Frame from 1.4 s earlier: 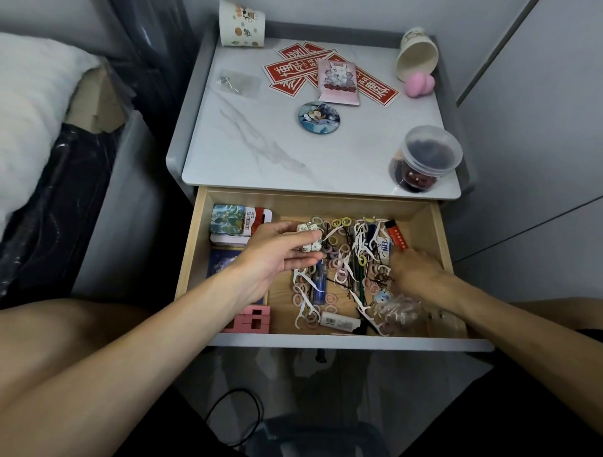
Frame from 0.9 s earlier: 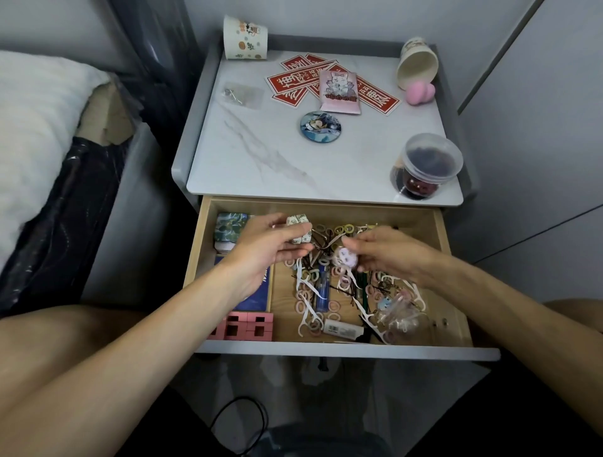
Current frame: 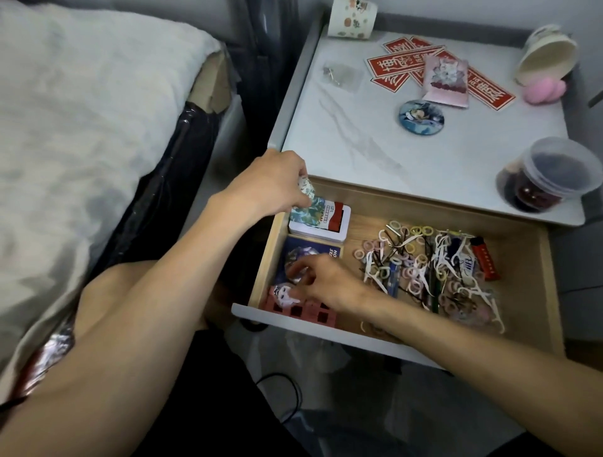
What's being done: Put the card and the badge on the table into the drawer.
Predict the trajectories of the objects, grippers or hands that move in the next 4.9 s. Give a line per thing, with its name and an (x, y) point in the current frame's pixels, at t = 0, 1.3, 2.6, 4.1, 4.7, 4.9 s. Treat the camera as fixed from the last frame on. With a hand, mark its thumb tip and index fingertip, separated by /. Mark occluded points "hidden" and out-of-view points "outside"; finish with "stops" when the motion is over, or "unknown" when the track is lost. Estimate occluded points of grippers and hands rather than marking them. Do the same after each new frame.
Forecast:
white patterned badge: (306, 188) (335, 241) (311, 309) stops
pile of floss picks and hair ties: (424, 269) (424, 269) (419, 281) (436, 283) (448, 283) (448, 277)
left hand: (309, 205)/(303, 181) (319, 242)/(324, 199) (302, 208)/(295, 192) (308, 208)/(300, 195) stops
right hand: (293, 289)/(288, 275) (330, 241)/(331, 236) (352, 258)/(353, 246) (371, 257)/(369, 221) (384, 290)/(381, 275) (371, 314)/(363, 304)

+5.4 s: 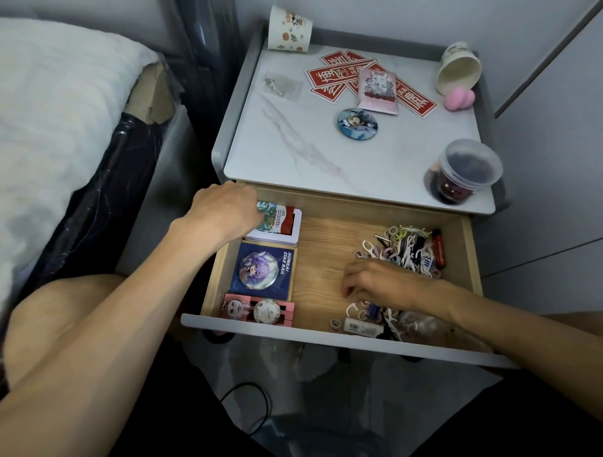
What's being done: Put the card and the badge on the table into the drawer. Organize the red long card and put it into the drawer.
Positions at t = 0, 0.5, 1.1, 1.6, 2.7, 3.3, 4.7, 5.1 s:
pink cartoon packet: (378, 90) (378, 90) (385, 89) (424, 137) stops
long red cards: (354, 77) (354, 77) (354, 77) (367, 75) (369, 54) (411, 55) (417, 63) (416, 24)
pile of floss picks and hair ties: (400, 267) (384, 287) stops
left hand: (258, 208)/(250, 198) (303, 136)/(306, 141) (345, 97)/(344, 67) (346, 95)/(341, 68) (348, 27)/(334, 26) (370, 84)/(334, 65) (357, 86)/(338, 74) (376, 50)/(362, 60)
right hand: (350, 299)/(343, 294) (358, 131)/(356, 124) (384, 89)/(403, 51) (383, 90)/(407, 75) (378, 39)/(381, 37) (418, 35)/(419, 38) (425, 42)/(423, 46) (440, 6)/(434, 5)

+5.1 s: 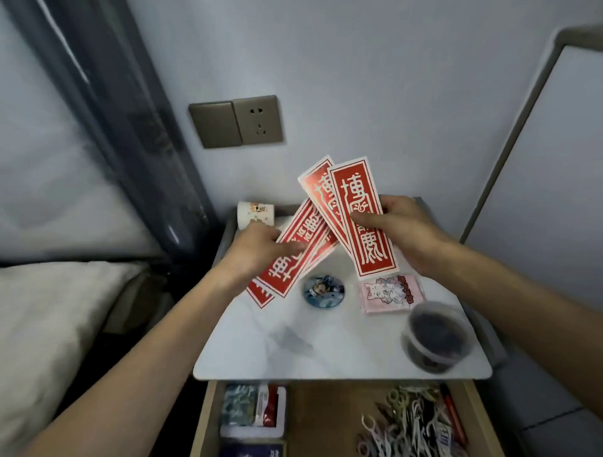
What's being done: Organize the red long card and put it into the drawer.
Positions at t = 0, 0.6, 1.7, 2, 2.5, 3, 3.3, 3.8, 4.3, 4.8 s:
long red cards: (339, 224) (305, 408) (307, 386) (311, 412) (309, 420) (319, 394) (322, 386) (326, 387) (329, 381) (297, 409)
left hand: (308, 254)/(299, 259) (274, 427)/(257, 428) (262, 369)/(273, 365) (295, 397)/(298, 381) (315, 424)/(327, 399) (328, 434)/(334, 427) (317, 413)/(328, 416) (319, 420)/(323, 429) (311, 413)/(301, 421) (292, 416)/(299, 415)
right hand: (350, 217)/(348, 212) (323, 388)/(325, 370) (330, 380)/(322, 381) (315, 396)/(314, 381) (299, 404)/(306, 390) (306, 379)/(322, 334) (304, 389)/(336, 324) (311, 385)/(335, 339) (311, 383)/(352, 326) (317, 409)/(312, 413)

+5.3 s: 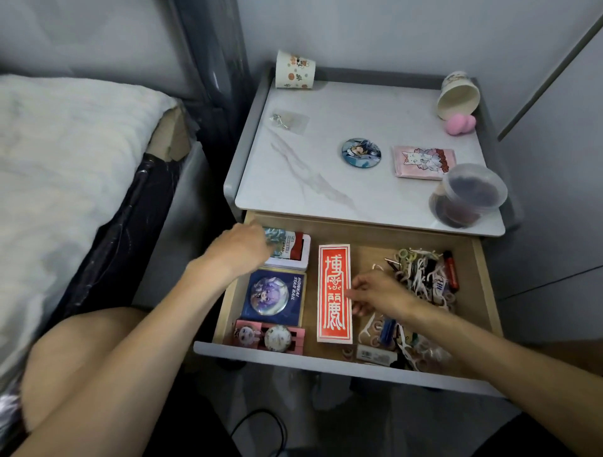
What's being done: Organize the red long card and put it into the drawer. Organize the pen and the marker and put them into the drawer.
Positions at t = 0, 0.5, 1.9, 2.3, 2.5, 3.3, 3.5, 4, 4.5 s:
long red cards: (334, 293) (320, 283) (341, 276) stops
green pencil: hidden hidden hidden hidden hidden hidden hidden (428, 267) (359, 254)
pile of floss picks and hair ties: (415, 292) (415, 292) (426, 297) (418, 295) (414, 292) (411, 288) (412, 288) (414, 293) (414, 293)
left hand: (272, 241)/(258, 236) (276, 235)/(262, 229) (366, 346)/(378, 307) (364, 327)/(386, 299) (376, 319)/(388, 298) (390, 286)/(387, 265) (396, 285)/(395, 268) (392, 276)/(390, 251) (348, 264)/(348, 272)
right hand: (347, 294)/(345, 298) (331, 284)/(331, 286) (452, 288)/(431, 261) (424, 290)/(431, 269) (409, 312)/(436, 315) (406, 299)/(426, 305) (413, 288)/(433, 294) (429, 280)/(428, 268) (422, 275)/(422, 271)

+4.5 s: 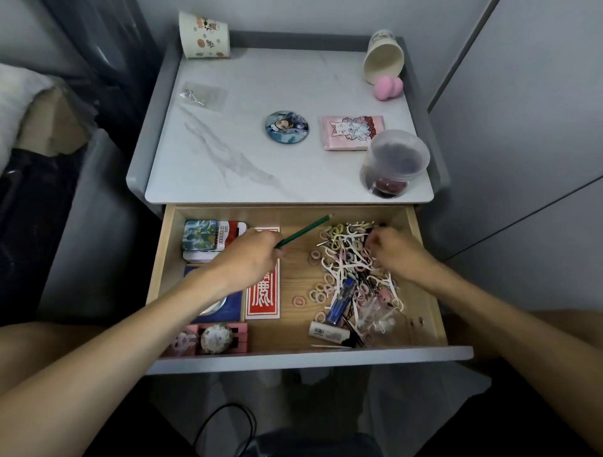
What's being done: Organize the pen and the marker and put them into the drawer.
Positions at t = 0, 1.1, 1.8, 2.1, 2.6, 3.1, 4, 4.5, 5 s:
green pencil: (294, 236) (290, 246) (301, 254) (301, 252) (302, 252) (286, 260) (223, 259) (249, 264) (264, 265)
clear black pen: hidden hidden hidden hidden hidden (349, 235) (240, 291) (258, 296) (272, 297)
left hand: (283, 249)/(285, 257) (294, 257)/(303, 260) (310, 262)/(314, 265) (310, 262)/(314, 265) (310, 261)/(314, 263) (300, 263)/(305, 264) (245, 254)/(252, 267) (271, 267)/(273, 271) (287, 269)/(287, 273)
right hand: (362, 249)/(363, 245) (371, 250)/(367, 243) (367, 238)/(368, 235) (370, 254)/(357, 242) (361, 287)/(347, 252) (331, 235)/(330, 247) (280, 296)/(267, 293) (335, 258)/(332, 260) (368, 255)/(371, 234)

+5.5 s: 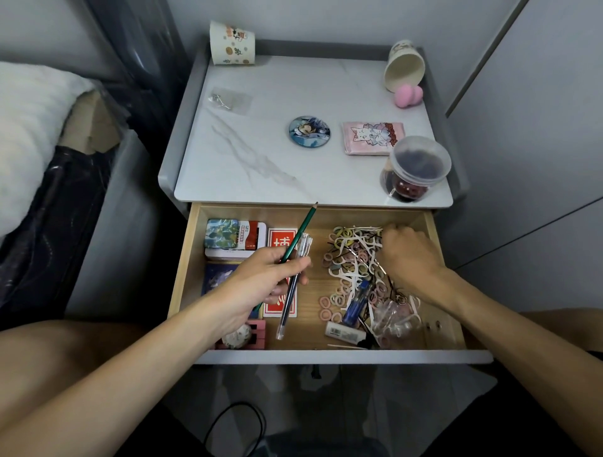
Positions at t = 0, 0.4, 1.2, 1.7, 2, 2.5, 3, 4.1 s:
green pencil: (286, 256) (295, 245) (275, 228) (265, 253) (291, 281) (265, 274) stops
clear black pen: (294, 285) (297, 276) (250, 246) (239, 246) (209, 223) (212, 218) (221, 227) (271, 261)
dark blue marker: hidden hidden (336, 248) (305, 260) (316, 281) (299, 267) (283, 253) (293, 256)
left hand: (308, 260)/(310, 265) (304, 253)/(316, 259) (237, 207)/(253, 217) (253, 213)/(259, 224) (204, 193)/(205, 195) (196, 186)/(202, 194) (208, 190)/(222, 201) (231, 220)/(226, 229)
right hand: (386, 247)/(389, 235) (333, 222)/(314, 218) (307, 233)/(297, 227) (278, 277)/(278, 280) (295, 299)/(300, 300) (278, 273)/(279, 278) (266, 258)/(269, 265) (269, 269)/(275, 274)

